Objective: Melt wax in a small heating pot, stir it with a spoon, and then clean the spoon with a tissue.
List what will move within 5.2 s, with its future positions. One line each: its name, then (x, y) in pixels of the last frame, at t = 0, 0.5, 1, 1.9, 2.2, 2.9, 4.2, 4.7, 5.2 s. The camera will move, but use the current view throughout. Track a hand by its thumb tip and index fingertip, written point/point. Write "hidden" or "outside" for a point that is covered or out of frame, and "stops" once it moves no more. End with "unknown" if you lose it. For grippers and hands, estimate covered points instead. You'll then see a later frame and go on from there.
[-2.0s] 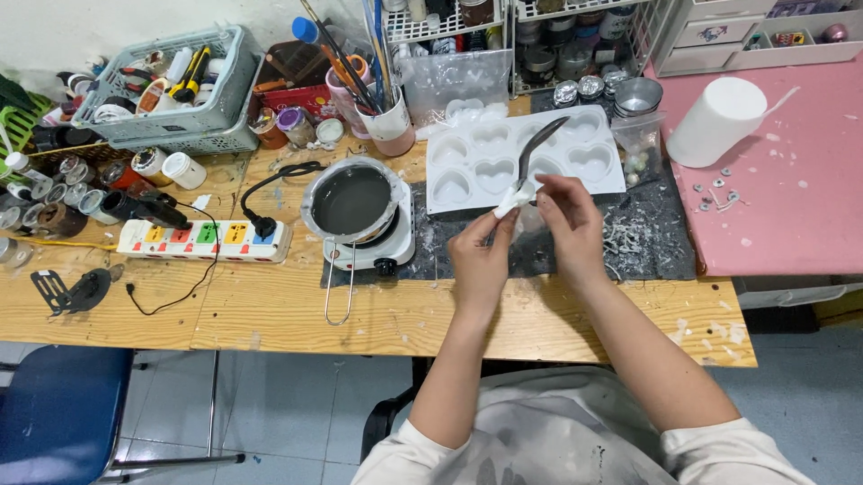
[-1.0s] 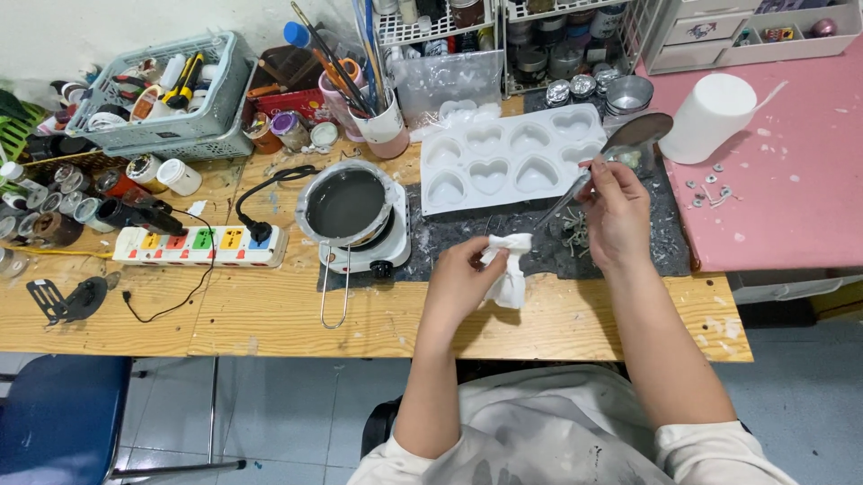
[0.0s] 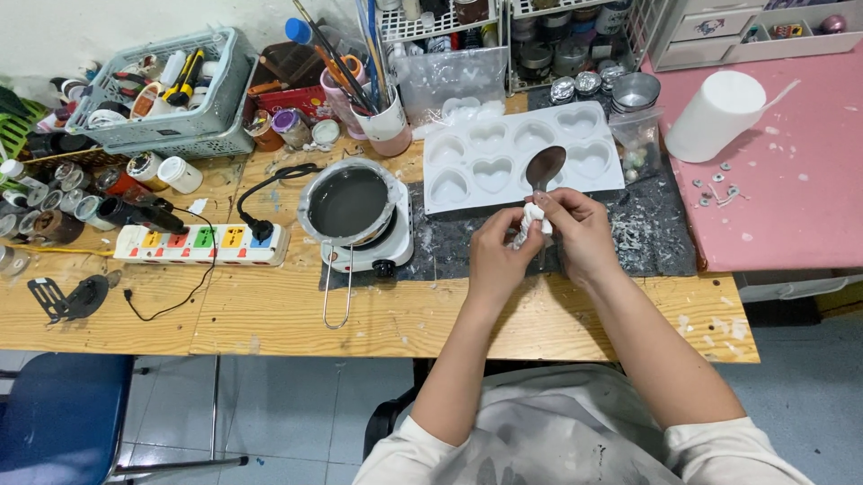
metal spoon: (538, 190) (557, 182) (546, 192) (552, 189) (555, 191) (564, 191) (549, 195) (531, 199) (545, 192)
crumpled white tissue: (531, 222) (513, 234) (540, 237) (539, 251) (539, 262) (536, 284) (504, 249) (512, 238) (505, 246)
left hand: (537, 224)/(528, 216) (514, 231)/(514, 227) (533, 223)/(534, 215) (545, 237)/(545, 234) (545, 246)/(545, 245) (539, 263)/(539, 261) (511, 227)/(514, 230) (526, 231)/(527, 226) (500, 217)/(514, 226)
right hand: (540, 198)/(534, 203) (557, 186)/(546, 189) (543, 198)/(536, 200) (552, 197)/(551, 205) (556, 194)/(556, 204) (567, 188)/(564, 200) (542, 204)/(526, 209) (526, 213)/(513, 216) (541, 198)/(524, 199)

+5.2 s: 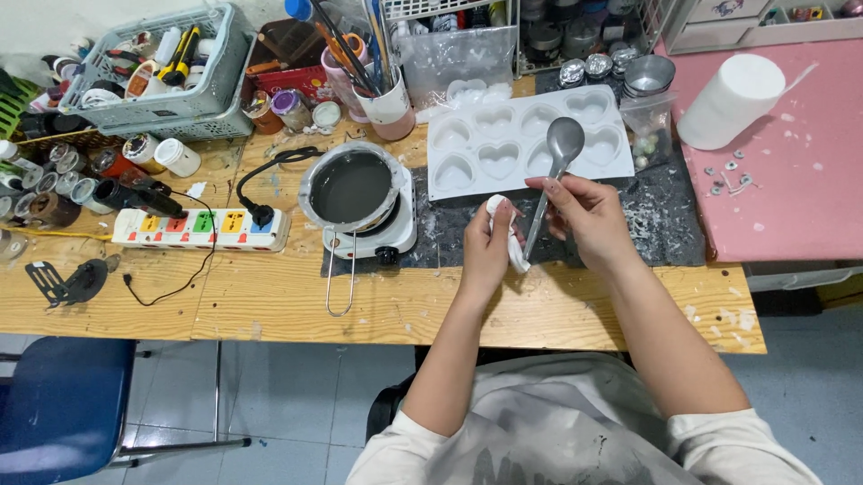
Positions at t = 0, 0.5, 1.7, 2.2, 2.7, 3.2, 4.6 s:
metal spoon: (552, 179) (539, 183) (523, 239) (473, 253) (484, 259) (491, 244) (508, 233)
crumpled white tissue: (508, 234) (518, 237) (551, 247) (549, 262) (551, 298) (577, 301) (691, 252)
left hand: (504, 204)/(518, 214) (513, 210)/(531, 206) (517, 232)/(524, 233) (475, 253)/(478, 253) (484, 254)/(488, 255) (490, 238)/(494, 240) (509, 239)/(510, 247)
right hand: (548, 185)/(530, 186) (537, 194)/(532, 188) (555, 260)/(555, 240) (549, 287)/(559, 267) (564, 321)/(566, 296) (577, 324)/(571, 312) (645, 277)/(657, 269)

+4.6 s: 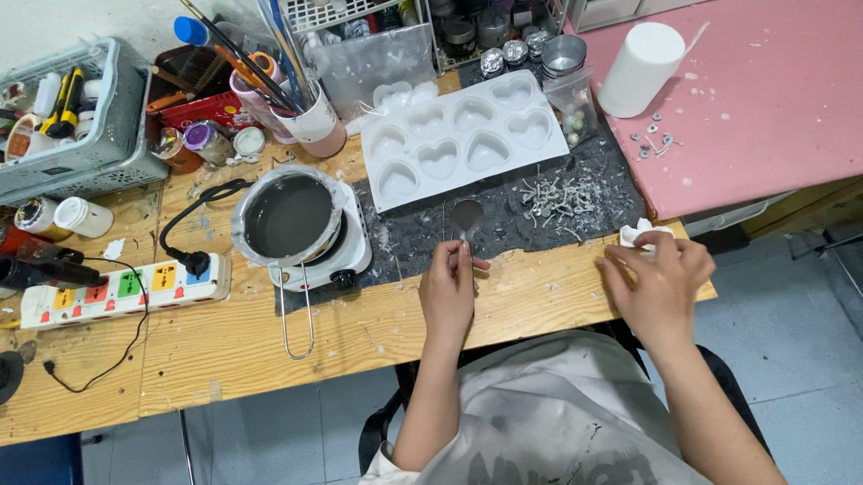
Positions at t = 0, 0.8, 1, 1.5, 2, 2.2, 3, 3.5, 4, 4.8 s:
metal spoon: (465, 240) (462, 238) (459, 240) (460, 242) (437, 240) (429, 237) (461, 221) stops
crumpled white tissue: (642, 237) (637, 258) (635, 264) (631, 279) stops
metal tweezers: hidden hidden hidden hidden hidden hidden (512, 232) (508, 240) (501, 252) (501, 244)
left hand: (467, 246)/(470, 253) (465, 248)/(467, 251) (463, 247)/(466, 252) (461, 250)/(465, 255) (442, 256)/(438, 239) (437, 257)/(430, 233) (435, 232)/(442, 219) (437, 244)/(418, 223) (441, 244)/(420, 229) (441, 244)/(421, 232)
right hand: (603, 262)/(613, 251) (603, 226)/(603, 217) (581, 249)/(593, 233) (579, 222)/(587, 212) (486, 260)/(464, 239) (468, 263)/(447, 251) (513, 237)/(521, 224) (504, 238)/(506, 234) (496, 253)/(496, 252) (499, 244)/(502, 243)

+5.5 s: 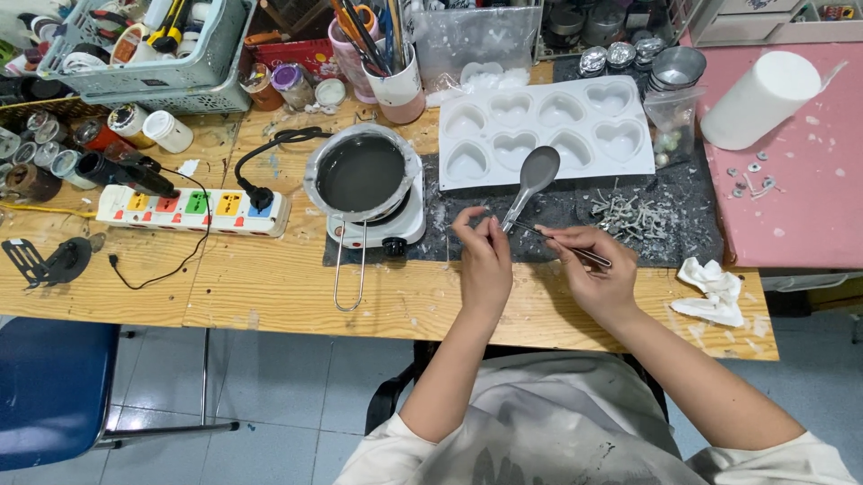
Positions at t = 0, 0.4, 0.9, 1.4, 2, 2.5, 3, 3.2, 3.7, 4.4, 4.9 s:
metal spoon: (519, 203) (518, 199) (520, 202) (516, 203) (517, 202) (515, 199) (517, 198) (508, 193) (489, 206) (496, 206) (497, 211)
metal tweezers: (566, 244) (576, 229) (571, 233) (562, 245) (560, 241) (566, 233) (583, 225) (602, 221) (545, 267) (555, 283) (555, 283)
left hand: (498, 223)/(481, 212) (497, 221)/(479, 212) (498, 223)/(482, 214) (497, 222)/(479, 213) (497, 222)/(479, 213) (495, 220)/(480, 212) (497, 222)/(484, 211) (499, 224)/(496, 205) (482, 233)/(481, 222) (488, 236)/(487, 223) (491, 239)/(487, 222)
right hand: (557, 243)/(561, 242) (568, 232)/(571, 230) (563, 232)/(569, 234) (557, 245)/(560, 242) (555, 241)/(559, 238) (564, 231)/(568, 228) (575, 227)/(579, 220) (582, 222)/(587, 218) (540, 248)/(547, 234) (524, 232)/(529, 226) (386, 161)/(385, 153)

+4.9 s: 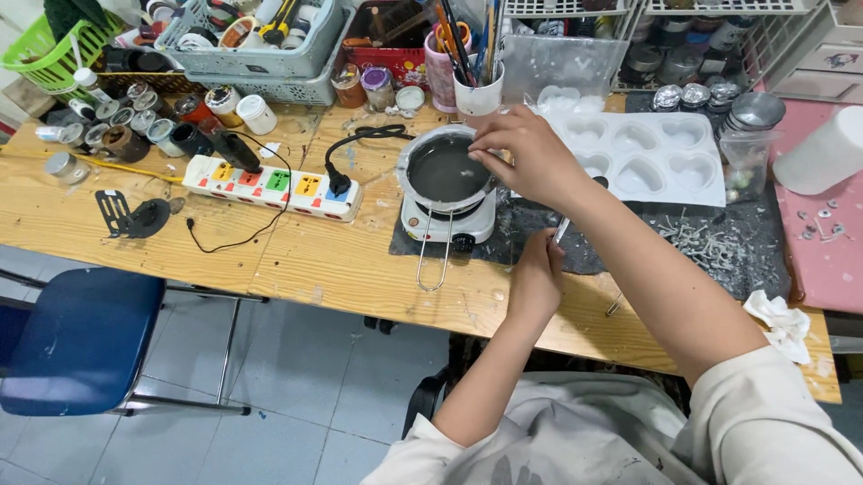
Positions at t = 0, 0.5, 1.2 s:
metal spoon: (565, 224) (566, 222) (578, 239)
metal tweezers: (616, 303) (616, 303) (644, 281)
left hand: (556, 250)/(552, 234) (556, 253)/(554, 235) (565, 265)/(558, 241)
right hand: (477, 161)/(477, 153) (625, 274)/(638, 270) (622, 314)/(632, 311)

